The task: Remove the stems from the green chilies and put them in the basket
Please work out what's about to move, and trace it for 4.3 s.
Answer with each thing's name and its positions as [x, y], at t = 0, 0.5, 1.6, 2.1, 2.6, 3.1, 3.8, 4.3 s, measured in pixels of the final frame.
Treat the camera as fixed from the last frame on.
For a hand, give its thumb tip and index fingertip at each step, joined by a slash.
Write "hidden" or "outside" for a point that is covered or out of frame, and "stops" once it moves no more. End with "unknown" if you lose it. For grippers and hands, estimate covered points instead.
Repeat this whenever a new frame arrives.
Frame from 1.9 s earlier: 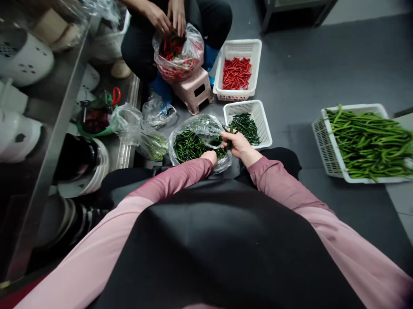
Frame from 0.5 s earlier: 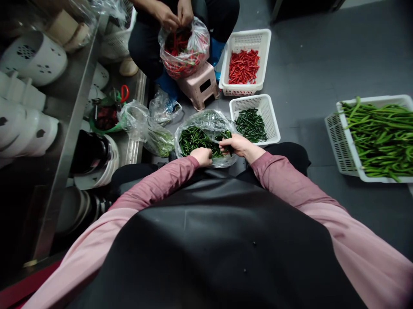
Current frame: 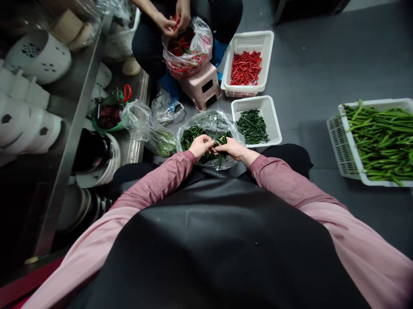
handful of small green chilies: [222, 145] [225, 145] [225, 155] [221, 146] [222, 147] [223, 146] [245, 138] hidden
left hand: [216, 141]/[212, 142] [211, 160]/[210, 159] [221, 165]/[217, 165] [216, 142]/[211, 144] [213, 141]/[211, 145] [216, 137]/[218, 142] [214, 153]/[214, 152] [206, 153]/[209, 155]
right hand: [214, 150]/[215, 146] [223, 157]/[223, 153] [228, 165]/[228, 163] [214, 151]/[218, 147] [218, 149]/[218, 147] [216, 152]/[215, 150] [236, 141]/[238, 143] [265, 103]/[266, 106]

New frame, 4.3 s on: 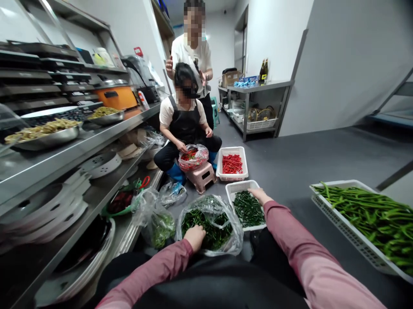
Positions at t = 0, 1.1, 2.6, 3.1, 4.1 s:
left hand: [201, 237]/[205, 239] [202, 245]/[203, 244] [207, 214]/[209, 219] [212, 217]/[210, 221] [213, 215]/[213, 223]
right hand: [243, 187]/[245, 189] [216, 236]/[216, 237] [206, 228]/[210, 226] [210, 227]/[213, 228] [211, 219]/[214, 221]

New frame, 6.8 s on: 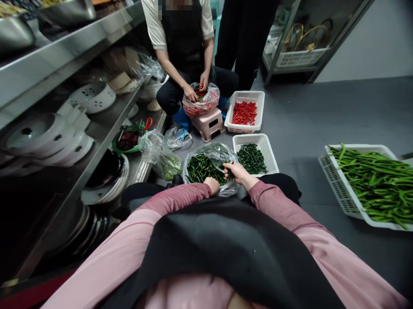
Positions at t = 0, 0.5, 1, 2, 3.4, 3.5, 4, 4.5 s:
handful of small green chilies: [229, 171] [231, 173] [225, 173] [232, 167] [224, 166] [223, 166] [220, 165] hidden
left hand: [216, 187]/[216, 191] [213, 179]/[210, 182] [219, 172]/[218, 179] [213, 182]/[213, 184] [220, 165]/[217, 164] [221, 164]/[217, 163] [216, 157]/[212, 160] [220, 163]/[216, 164]
right hand: [221, 164]/[226, 167] [222, 168]/[224, 170] [218, 170]/[221, 171] [227, 158]/[232, 161] [217, 170]/[219, 167] [216, 170]/[217, 167] [220, 168]/[219, 161] unknown

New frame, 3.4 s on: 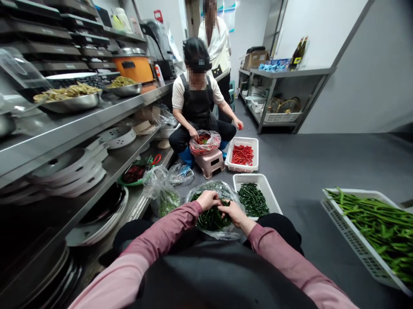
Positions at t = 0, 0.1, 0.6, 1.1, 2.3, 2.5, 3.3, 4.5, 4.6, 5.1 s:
left hand: [220, 204]/[217, 203] [221, 202]/[217, 201] [216, 194]/[213, 197] [220, 201]/[216, 202] [219, 206]/[221, 211] [220, 209]/[222, 216] [222, 222]/[222, 219] [219, 208]/[219, 214] [216, 203]/[218, 209] [207, 217]/[210, 214]

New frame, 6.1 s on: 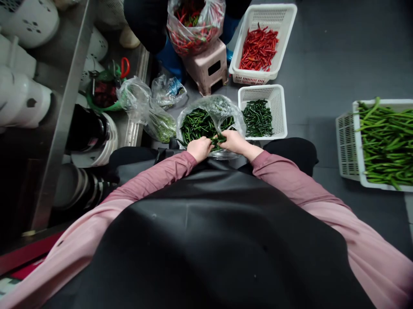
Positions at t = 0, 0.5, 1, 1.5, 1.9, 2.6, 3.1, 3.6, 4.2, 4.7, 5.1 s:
handful of small green chilies: [221, 139] [227, 135] [226, 128] [228, 127] [228, 129] [227, 126] [229, 123] [231, 125] [239, 121] [237, 124] [227, 129]
left hand: [213, 146]/[209, 146] [210, 140]/[211, 137] [213, 124]/[211, 129] [208, 125]/[205, 131] [211, 133]/[209, 131] [210, 126]/[209, 127] [222, 124]/[217, 134] [227, 139]/[219, 143] [213, 131]/[207, 132] [210, 129]/[207, 131] [219, 121]/[216, 125]
right hand: [218, 145]/[218, 142] [221, 140]/[223, 139] [215, 133]/[217, 130] [222, 133]/[223, 128] [221, 135]/[223, 132] [219, 132]/[221, 128] [220, 123]/[222, 121] [223, 127]/[224, 121] [232, 117]/[233, 115] [227, 123]/[232, 122] [218, 133]/[219, 131]

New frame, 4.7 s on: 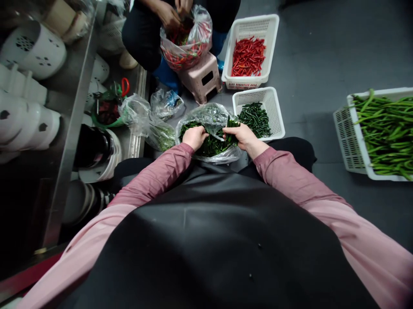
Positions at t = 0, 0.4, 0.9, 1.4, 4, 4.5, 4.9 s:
handful of small green chilies: [232, 129] [222, 134] [226, 133] [229, 132] hidden [226, 133] [227, 136]
left hand: [207, 135]/[204, 137] [214, 127]/[211, 132] [213, 147]/[211, 147] [215, 143]/[213, 143] [219, 128]/[218, 133] [221, 126]/[220, 130] [220, 129]/[218, 134]
right hand: [222, 129]/[226, 128] [214, 139]/[214, 136] [220, 136]/[221, 131] [223, 138]/[224, 134] unknown

